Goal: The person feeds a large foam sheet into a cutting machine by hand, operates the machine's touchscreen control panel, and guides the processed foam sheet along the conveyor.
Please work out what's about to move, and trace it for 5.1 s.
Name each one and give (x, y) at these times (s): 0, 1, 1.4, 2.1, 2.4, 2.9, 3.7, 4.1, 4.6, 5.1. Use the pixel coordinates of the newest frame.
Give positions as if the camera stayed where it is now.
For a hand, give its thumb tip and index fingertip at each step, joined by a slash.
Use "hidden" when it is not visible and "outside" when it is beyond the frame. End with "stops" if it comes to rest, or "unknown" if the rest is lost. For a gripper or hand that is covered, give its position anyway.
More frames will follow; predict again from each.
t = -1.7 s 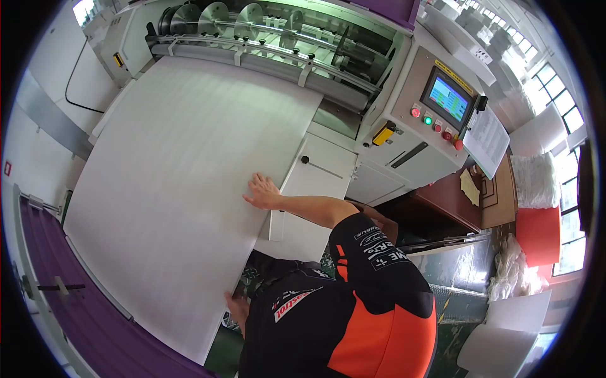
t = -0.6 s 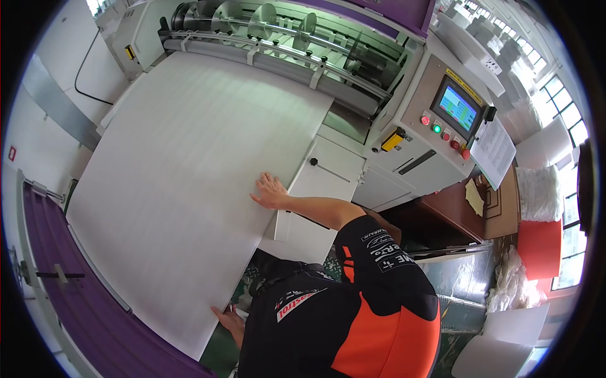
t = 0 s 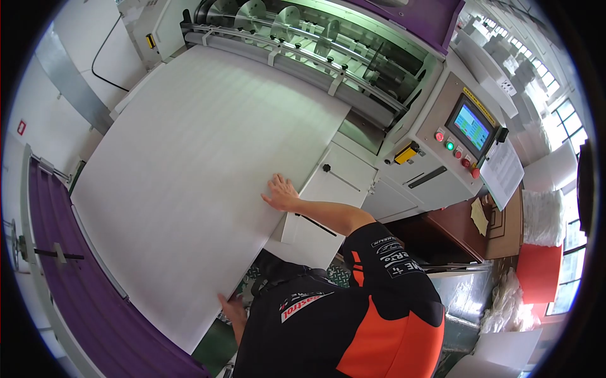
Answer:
large white foam sheet: (197, 173) (199, 182) (209, 170) (224, 159) (222, 151) (217, 150) (209, 158) stops
left hand: (219, 294)/(225, 287) (212, 301)/(216, 293) (212, 299)/(221, 293) (268, 272)/(256, 260) (237, 286)/(227, 262) (236, 284)/(227, 261) (241, 277)/(236, 255) (234, 285)/(228, 260) stops
right hand: (265, 194)/(273, 184) (265, 192)/(274, 190) (266, 192)/(274, 190) (266, 192)/(274, 190) (267, 190)/(274, 187) (389, 139)/(398, 126) (441, 132)/(449, 124) (444, 138)/(452, 131) (417, 152)/(424, 140) (466, 136)/(476, 130)

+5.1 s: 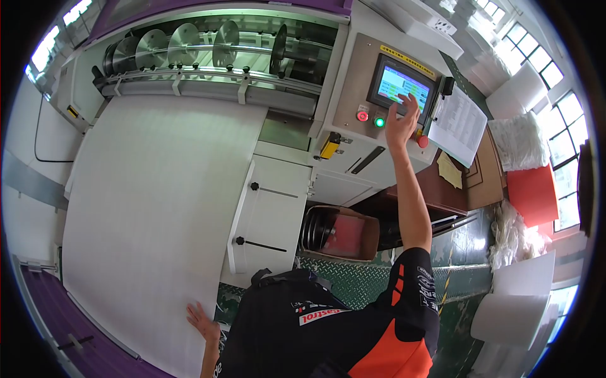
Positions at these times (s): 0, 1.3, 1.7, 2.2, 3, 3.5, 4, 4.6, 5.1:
large white foam sheet: (150, 215) (152, 212) (152, 211) (153, 210) (152, 213) (151, 214) (148, 216) (143, 221) (139, 226)
left hand: (212, 323)/(198, 304) (211, 328)/(195, 309) (212, 328)/(196, 309) (212, 321)/(199, 302) (215, 327)/(197, 311) (214, 323)/(197, 309) (217, 299)/(203, 278) (205, 337)/(192, 326) (203, 338)/(193, 329)
right hand: (394, 106)/(406, 95) (404, 105)/(411, 93) (405, 106)/(410, 93) (413, 118)/(421, 107) (406, 116)/(417, 107) (231, 220)/(224, 200) (213, 244)/(212, 224) (210, 236)/(212, 218) (209, 238)/(209, 220)

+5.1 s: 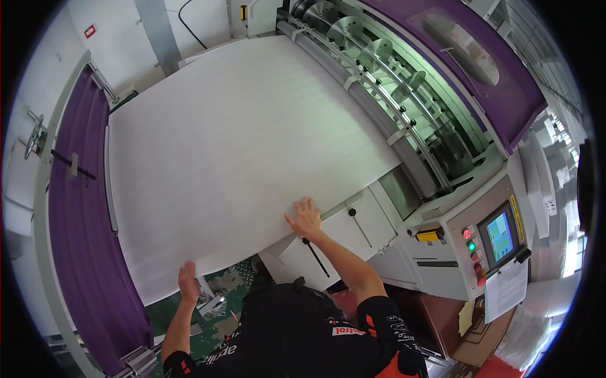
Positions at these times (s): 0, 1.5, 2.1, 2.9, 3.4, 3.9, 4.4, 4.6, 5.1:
large white foam sheet: (239, 151) (189, 186) (233, 167) (232, 167) (225, 157) (231, 157) (229, 159) (229, 158) (216, 159)
left hand: (194, 277)/(195, 263) (184, 278)/(191, 275) (188, 275)/(195, 273) (187, 278)/(193, 272) (188, 278)/(195, 274) (191, 277)/(198, 273) (233, 263)/(241, 260) (193, 271)/(200, 265) (196, 273)/(201, 271)

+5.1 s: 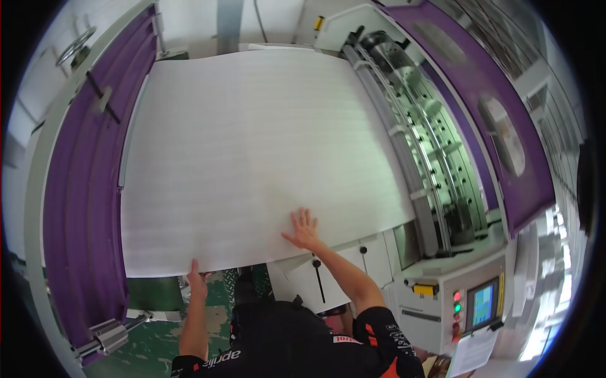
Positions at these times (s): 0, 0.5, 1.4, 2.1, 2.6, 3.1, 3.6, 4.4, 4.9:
large white foam sheet: (256, 156) (247, 158) (267, 168) (251, 158) (253, 160) (279, 162) (285, 161) stops
left hand: (195, 261)/(198, 259) (196, 259)/(199, 257) (192, 260)/(199, 257) (194, 261)/(200, 259) (195, 261)/(202, 259) (198, 258)/(207, 260) (197, 257)/(209, 266) stops
right hand: (284, 235)/(295, 212) (281, 228)/(292, 209) (317, 227)/(330, 212) (308, 236)/(318, 221) (308, 234)/(318, 221) (317, 232)/(325, 221) (463, 302)/(469, 301) (474, 307)/(485, 307) (474, 314)/(484, 314)

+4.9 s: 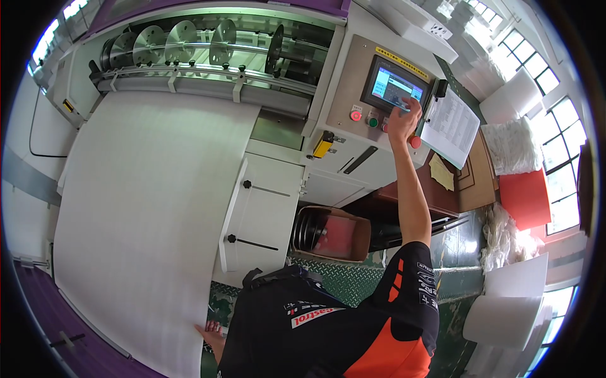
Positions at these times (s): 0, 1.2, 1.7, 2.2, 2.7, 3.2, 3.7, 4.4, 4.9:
left hand: (193, 326)/(208, 321) (193, 323)/(209, 318) (193, 322)/(209, 317) (193, 322)/(210, 318) (210, 320)/(208, 318) (204, 319)/(189, 304) (205, 298)/(196, 278) (213, 284)/(210, 263) (208, 294)/(202, 273)
right hand: (398, 109)/(409, 97) (396, 116)/(403, 105) (402, 119)/(409, 108) (410, 114)/(420, 105) (378, 131)/(388, 117) (357, 148)/(368, 129) (351, 153)/(363, 137) (395, 126)/(406, 114) (408, 113)/(416, 99)

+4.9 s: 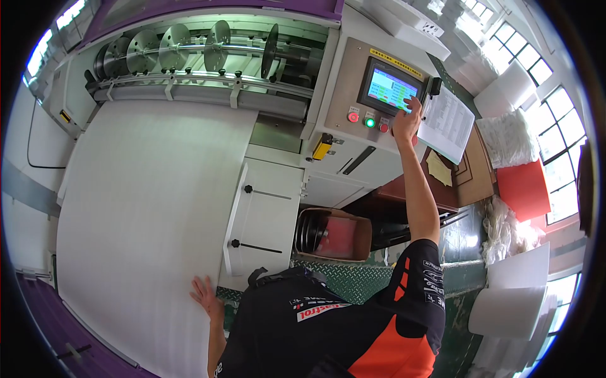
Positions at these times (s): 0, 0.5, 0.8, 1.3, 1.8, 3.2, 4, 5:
large white foam sheet: (145, 219) (145, 219) (145, 219) (146, 219) hidden (135, 229) (143, 221) (138, 230)
right hand: (404, 112)/(411, 98) (403, 105)/(408, 88) (396, 104)/(398, 88) (391, 111)/(393, 96) (398, 96)/(403, 82) (398, 102)/(401, 90) (400, 104)/(403, 91) (404, 105)/(406, 93)

